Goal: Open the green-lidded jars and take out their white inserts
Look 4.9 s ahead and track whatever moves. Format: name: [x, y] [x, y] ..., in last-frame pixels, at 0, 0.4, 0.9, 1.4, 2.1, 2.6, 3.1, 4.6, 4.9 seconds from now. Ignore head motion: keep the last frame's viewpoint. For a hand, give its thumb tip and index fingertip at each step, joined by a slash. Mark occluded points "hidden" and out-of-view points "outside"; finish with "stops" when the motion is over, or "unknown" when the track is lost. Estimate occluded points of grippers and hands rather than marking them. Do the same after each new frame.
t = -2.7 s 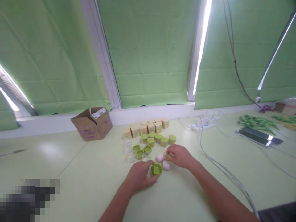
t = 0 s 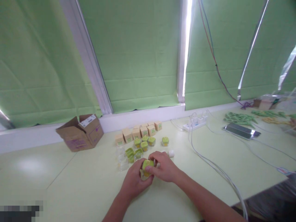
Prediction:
green square lid: [148, 165] [150, 167] [152, 163] [153, 161] [165, 143] [164, 145] [157, 167] [146, 164] [145, 165]
white cylindrical insert: hidden hidden hidden [150, 166] [160, 146] [159, 147] [152, 171] [150, 166] [149, 166]
left hand: [150, 174]/[149, 163] [151, 176]/[150, 162] [151, 172]/[149, 159] [150, 172]/[148, 159] [152, 184]/[152, 169] [147, 178]/[146, 163] [149, 173]/[153, 162] [145, 167]/[148, 160] [144, 167]/[147, 159]
right hand: [147, 168]/[150, 162] [151, 164]/[156, 167] [152, 160]/[158, 164] [155, 155]/[159, 160] [167, 139]/[166, 147] [164, 141]/[163, 148] [154, 162]/[153, 167] [147, 174]/[146, 162] [147, 172]/[147, 163]

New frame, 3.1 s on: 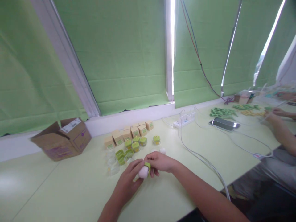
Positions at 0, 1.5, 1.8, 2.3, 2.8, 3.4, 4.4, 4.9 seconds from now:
green square lid: [148, 168] [137, 167] [136, 167] [137, 164] [135, 163] [135, 162] [139, 168] [140, 170]
white cylindrical insert: [143, 173] [141, 168] [140, 168] [145, 157] [158, 155] [160, 160] hidden hidden
left hand: [140, 175]/[144, 163] [136, 170]/[139, 162] [134, 169]/[138, 162] [137, 171]/[137, 159] [135, 169]/[132, 157] [135, 169]/[132, 157] [140, 174]/[140, 161] [140, 175]/[141, 163]
right hand: [144, 164]/[144, 168] [138, 177]/[136, 165] [137, 175]/[138, 165] [144, 162]/[141, 152] [155, 158]/[159, 154] [158, 165]/[161, 157] [141, 169]/[144, 167] [142, 170]/[146, 169]

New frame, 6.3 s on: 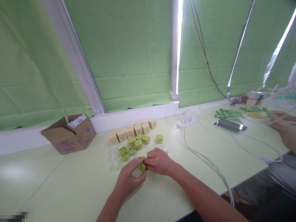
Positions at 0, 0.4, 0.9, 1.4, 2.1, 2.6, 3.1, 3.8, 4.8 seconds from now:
green square lid: [143, 166] [143, 163] [133, 158] [128, 158] [128, 167] [125, 164] [123, 163] [125, 165] hidden
green square lid: [160, 138] [160, 138] [160, 138] [160, 138] [160, 138] [160, 138] [160, 138] [158, 137] [140, 165]
clear square jar: [160, 141] [160, 141] [160, 141] [160, 141] [160, 141] [160, 141] [160, 141] [158, 141] [137, 169]
small yellow pin: hidden [148, 160] [157, 152] [157, 154] hidden hidden hidden hidden hidden
left hand: [143, 171]/[144, 159] [141, 170]/[142, 157] [133, 164]/[130, 153] [128, 163]/[126, 154] [126, 172]/[127, 164] [125, 167]/[122, 163] [128, 162]/[124, 158] [130, 163]/[129, 160] [142, 172]/[138, 158]
right hand: [145, 166]/[149, 165] [150, 160]/[150, 161] [159, 152]/[159, 154] [158, 154]/[158, 154] [160, 147]/[162, 148] [162, 146]/[163, 147] [160, 142]/[164, 129] [156, 142]/[157, 137] [143, 163]/[136, 158]

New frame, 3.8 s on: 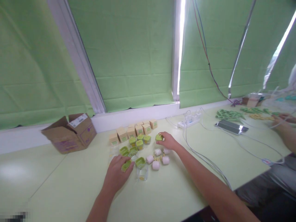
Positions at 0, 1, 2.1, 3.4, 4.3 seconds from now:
green square lid: [159, 138] [142, 165] [147, 157] [149, 160] [142, 167]
clear square jar: [159, 142] [139, 169] [133, 171] [130, 168] hidden
left hand: [132, 163]/[131, 160] [144, 172]/[140, 158] [137, 171]/[136, 161] [133, 168]/[133, 153] [144, 173]/[144, 160]
right hand: [157, 143]/[158, 137] [145, 164]/[138, 159] [151, 152]/[149, 157] [148, 154]/[148, 159] [143, 180]/[140, 157]

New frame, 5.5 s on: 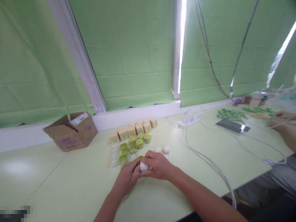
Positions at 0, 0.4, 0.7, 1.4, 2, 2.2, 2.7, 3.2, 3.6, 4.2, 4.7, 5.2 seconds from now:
green square lid: [140, 163] [140, 164] [138, 160] [136, 159] [142, 163] [142, 164] [142, 165] [142, 165] [141, 165] [127, 162] [129, 170] [127, 172]
white cylindrical insert: [144, 166] [145, 162] [148, 159] [153, 174] stops
small yellow pin: hidden hidden hidden hidden hidden hidden hidden hidden hidden [156, 146] [158, 153] [157, 154]
left hand: [139, 166]/[145, 162] [142, 170]/[142, 156] [138, 166]/[136, 155] [136, 164]/[134, 153] [142, 168]/[143, 156] [142, 169]/[143, 157] [142, 171]/[144, 158] [140, 171]/[144, 158] [140, 171]/[142, 158] [127, 166]/[128, 157] [128, 174]/[127, 174] [129, 175]/[128, 176]
right hand: [139, 178]/[140, 164] [142, 169]/[141, 158] [145, 166]/[145, 153] [150, 188]/[150, 170] [144, 164]/[144, 162] [145, 164]/[146, 163] [145, 165]/[147, 165] [144, 165]/[148, 164] [146, 165]/[147, 164] [157, 147]/[155, 149] [160, 151]/[161, 153] [159, 152]/[161, 155]

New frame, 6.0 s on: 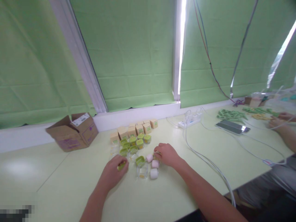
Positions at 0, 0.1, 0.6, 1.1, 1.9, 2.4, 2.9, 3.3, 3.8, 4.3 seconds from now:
green square lid: [140, 142] [140, 142] [140, 142] [138, 145] [134, 150] [136, 163] [136, 162] [140, 154] [142, 151] [142, 152]
clear square jar: [140, 146] [140, 146] [140, 146] [139, 148] [134, 154] [133, 167] [132, 166] [127, 166] [128, 171] [128, 169]
left hand: [127, 163]/[126, 165] [129, 163]/[128, 167] [134, 166]/[133, 170] [134, 166]/[133, 170] [135, 164]/[130, 152] [141, 170]/[139, 157] [141, 169]/[137, 157] [134, 169]/[131, 157] [129, 177]/[132, 163] [131, 175]/[131, 162]
right hand: [156, 153]/[156, 152] [154, 154]/[153, 150] [143, 151]/[140, 138] [140, 150]/[140, 143] [137, 155]/[137, 148] [141, 161]/[138, 161] [141, 159]/[138, 158] [146, 150]/[144, 150] [148, 147]/[147, 148] [148, 148]/[147, 149]

